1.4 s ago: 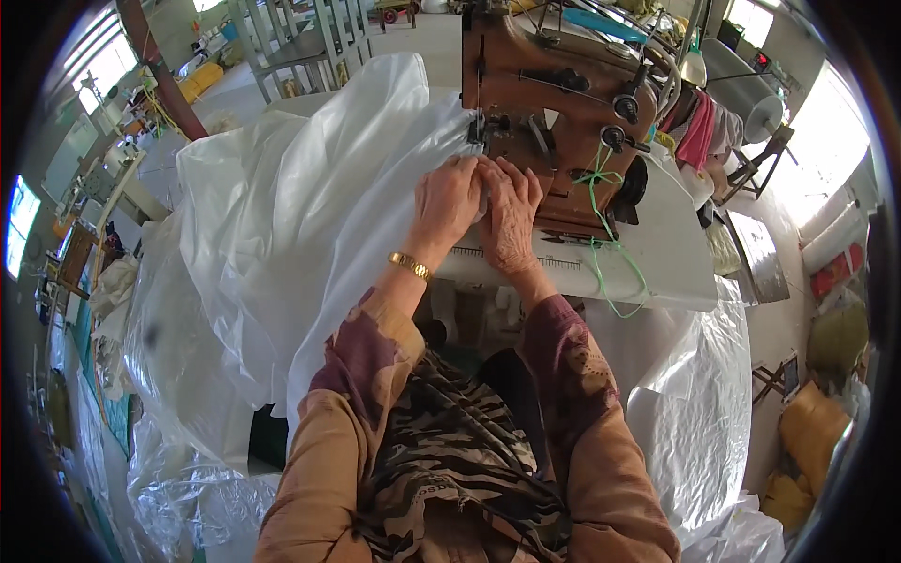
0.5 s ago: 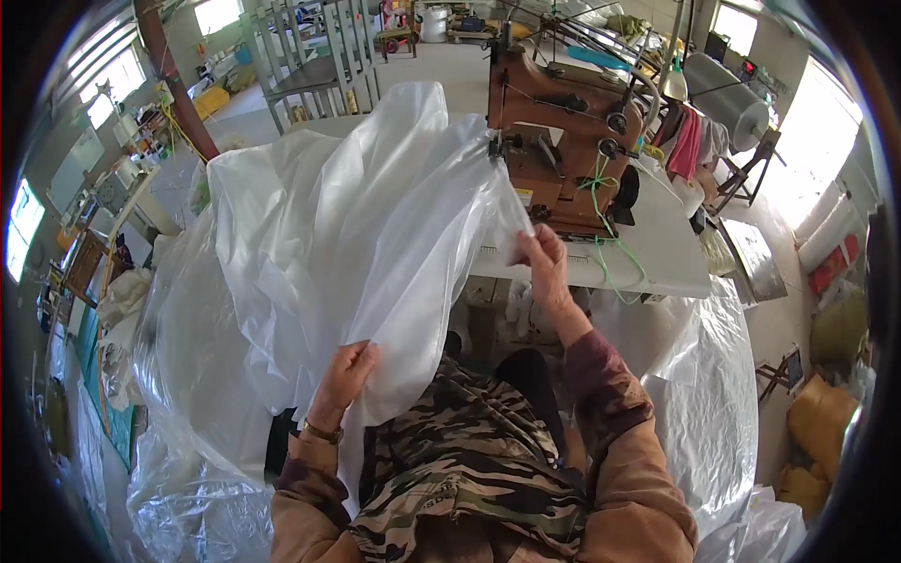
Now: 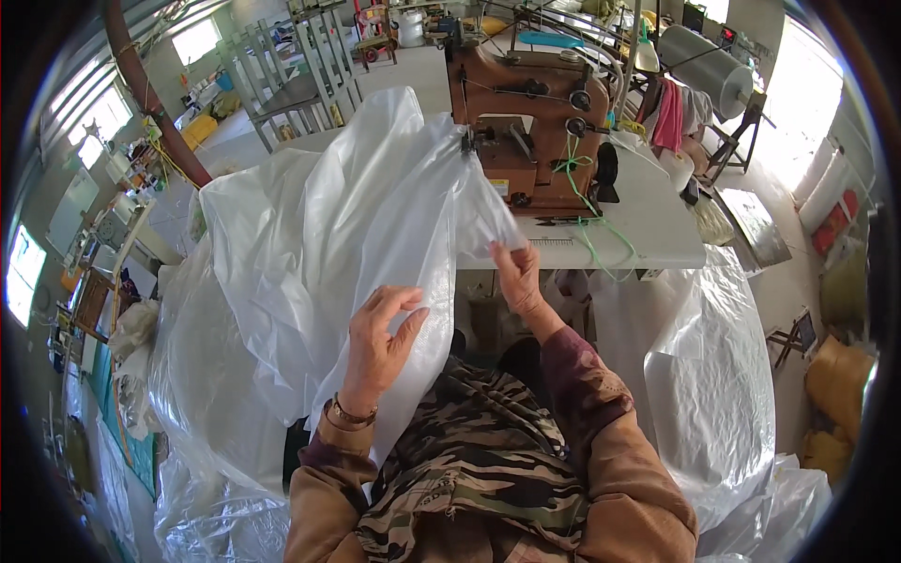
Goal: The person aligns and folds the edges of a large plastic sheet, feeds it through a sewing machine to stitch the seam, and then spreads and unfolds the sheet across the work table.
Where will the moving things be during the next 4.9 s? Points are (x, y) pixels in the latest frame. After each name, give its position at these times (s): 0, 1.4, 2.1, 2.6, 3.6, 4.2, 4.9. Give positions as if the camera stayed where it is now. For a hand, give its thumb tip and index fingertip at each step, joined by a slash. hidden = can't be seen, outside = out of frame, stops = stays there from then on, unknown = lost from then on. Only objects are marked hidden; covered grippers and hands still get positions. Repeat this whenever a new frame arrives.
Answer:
large white plastic sheet: (345, 246) (351, 233) (344, 238) (336, 242) (339, 240) (351, 261) (359, 277)
left hand: (421, 312)/(417, 291) (430, 237)/(434, 238) (451, 241)/(451, 242) (438, 229)/(437, 242) (434, 273)/(438, 264) (467, 288)/(477, 277) (440, 288)/(444, 285)
right hand: (494, 243)/(491, 234) (483, 273)/(488, 276) (458, 240)/(457, 226) (458, 268)/(442, 249) (460, 287)/(454, 278) (479, 260)/(461, 250) (482, 257)/(465, 248)

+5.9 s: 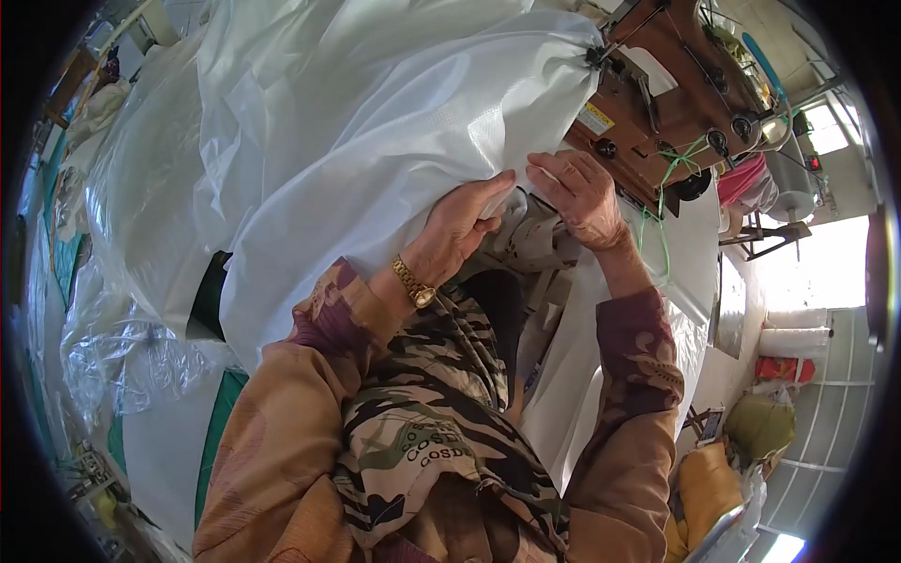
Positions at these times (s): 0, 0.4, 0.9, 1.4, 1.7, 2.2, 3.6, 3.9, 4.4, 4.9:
left hand: (512, 173)/(499, 186) (513, 171)/(505, 181) (508, 172)/(508, 181) (510, 172)/(509, 181) (509, 167)/(488, 178) (515, 170)/(499, 183) (507, 172)/(520, 183) (505, 180)/(517, 188) (537, 238)/(571, 191) (511, 180)/(518, 169)
right hand: (548, 193)/(535, 168) (544, 172)/(547, 153) (533, 179)/(522, 163) (536, 181)/(525, 165) (541, 190)/(527, 173) (541, 194)/(527, 173) (528, 193)/(516, 161) (525, 192)/(515, 165) (533, 198)/(536, 175) (533, 191)/(538, 179)

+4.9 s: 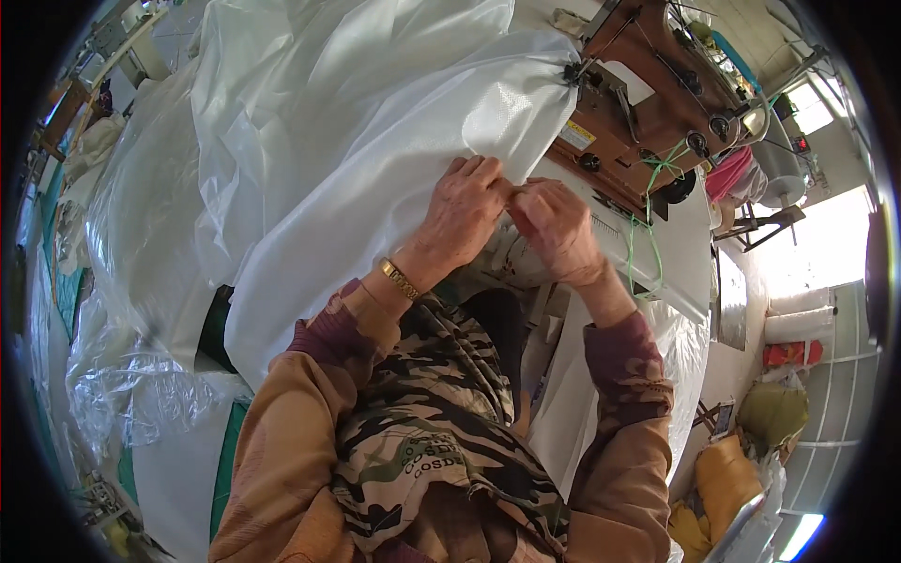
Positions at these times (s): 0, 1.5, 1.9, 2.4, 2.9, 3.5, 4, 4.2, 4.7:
large white plastic sheet: (359, 155) (370, 111) (362, 110) (397, 81) (415, 72) (415, 67) (424, 63) (420, 68) (410, 77)
left hand: (500, 203)/(505, 193) (498, 199)/(498, 204) (513, 210)/(517, 214) (512, 192)/(520, 197) (544, 158)/(550, 156) (543, 135)/(554, 133) (555, 128)/(558, 128) (550, 131)/(551, 127) (529, 145)/(535, 138)
right hand: (521, 212)/(525, 200) (547, 137)/(548, 116) (552, 127)/(567, 106) (554, 123)/(565, 108) (564, 126)/(567, 106) (554, 126)/(564, 106) (556, 124)/(565, 106) (554, 126)/(562, 108) (551, 128)/(559, 112)

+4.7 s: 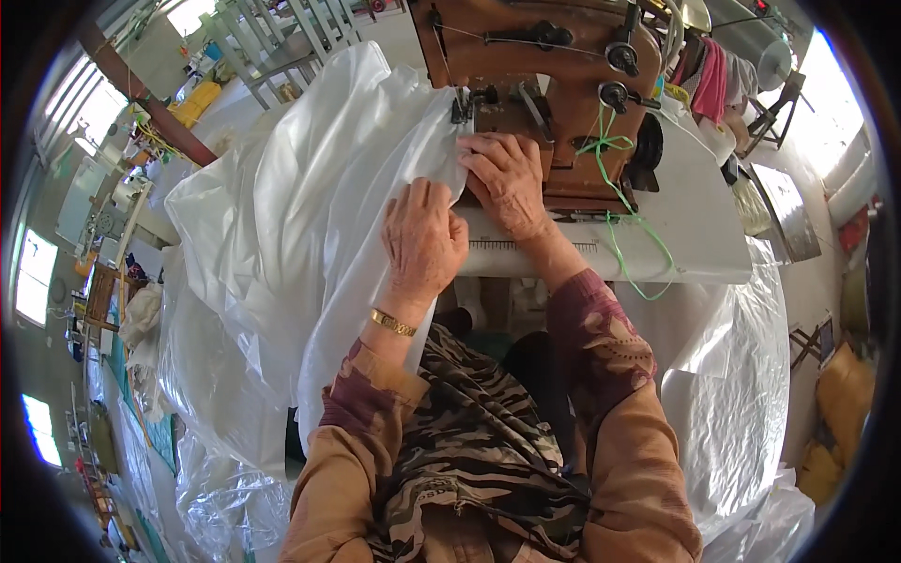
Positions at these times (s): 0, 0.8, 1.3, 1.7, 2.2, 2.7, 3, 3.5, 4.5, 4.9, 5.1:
large white plastic sheet: (310, 218) (318, 219) (320, 210) (318, 212) (303, 214) (300, 217) (298, 219) (293, 227) (296, 225) (284, 235) (283, 233)
small black thread snips: (580, 217) (580, 217) (580, 217) (580, 217) (580, 217) (580, 217) (580, 217) (580, 217) (557, 224) (494, 173) (457, 124)
left hand: (449, 212)/(446, 205) (425, 259)/(431, 223) (447, 243)/(458, 220) (447, 230)/(456, 209) (446, 187)/(451, 172) (429, 158)/(440, 140) (423, 140)/(436, 123) (405, 145)/(403, 141) (391, 165)/(380, 161) stops
right hand: (471, 176)/(465, 158) (468, 180)/(464, 160) (471, 185)/(465, 160) (475, 181)/(463, 147) (471, 179)/(462, 142) (466, 180)/(462, 144) (468, 182)/(463, 145) (470, 176)/(465, 145) (587, 251)/(583, 240) (517, 184)/(527, 175) (473, 143)/(485, 125)

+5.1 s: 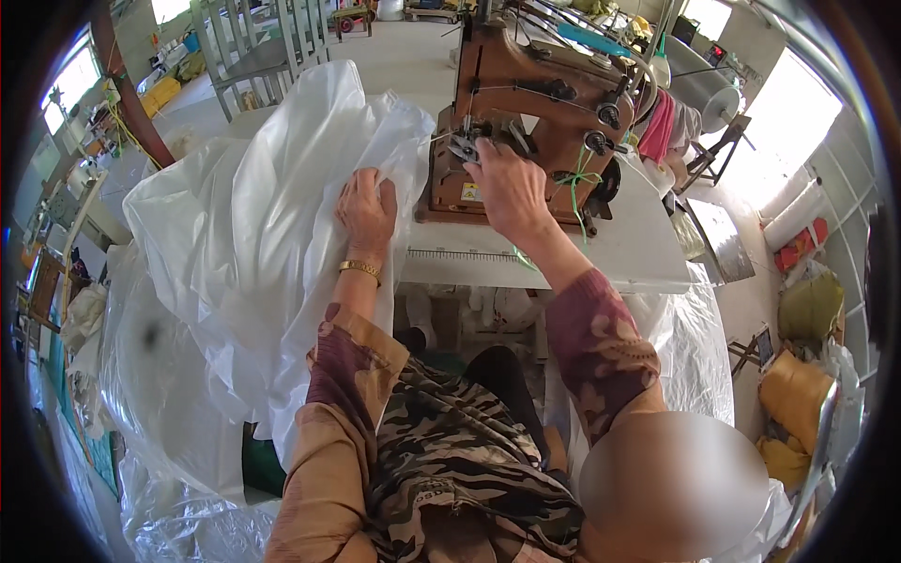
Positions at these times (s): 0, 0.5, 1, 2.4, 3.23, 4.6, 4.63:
large white plastic sheet: (275, 232) (272, 239) (272, 240) (289, 280) (367, 377) hidden hidden
small black thread snips: (466, 149) (445, 140) (456, 166) (556, 239) stops
left hand: (386, 181)/(376, 174) (386, 182)/(378, 175) (387, 181)/(379, 175) (255, 357)/(263, 348) (246, 417)/(214, 336) (305, 413)/(297, 399) (297, 412)/(289, 399)
right hand: (472, 168)/(484, 154) (459, 159)/(459, 159) (464, 183)/(474, 175) (323, 250)/(332, 179) (445, 439)/(452, 382) (565, 313)/(560, 298) (536, 312)/(529, 296)

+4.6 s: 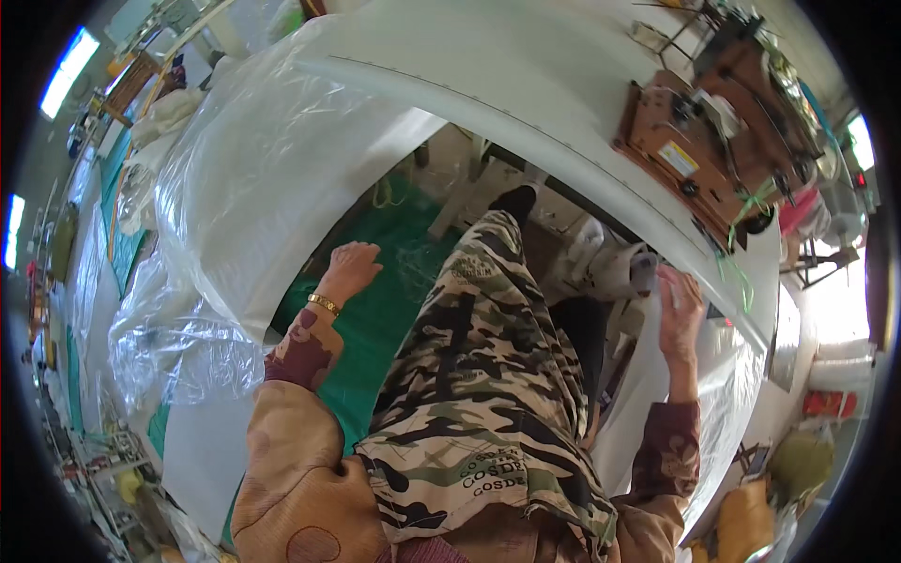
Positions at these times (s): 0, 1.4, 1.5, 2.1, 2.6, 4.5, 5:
large white plastic sheet: (275, 190) (292, 171) (293, 170) (284, 176) (280, 204) (449, 138) (695, 180)
left hand: (377, 269)/(374, 253) (261, 207)/(261, 212) (270, 209)/(270, 214) (262, 257)/(265, 262) (361, 346)/(369, 340) unknown
right hand: (664, 288)/(665, 271) (617, 180)/(616, 171) (617, 181)/(616, 172) (496, 218)/(500, 190) (389, 251)/(400, 216) (629, 326)/(635, 330) (629, 288)/(693, 253)

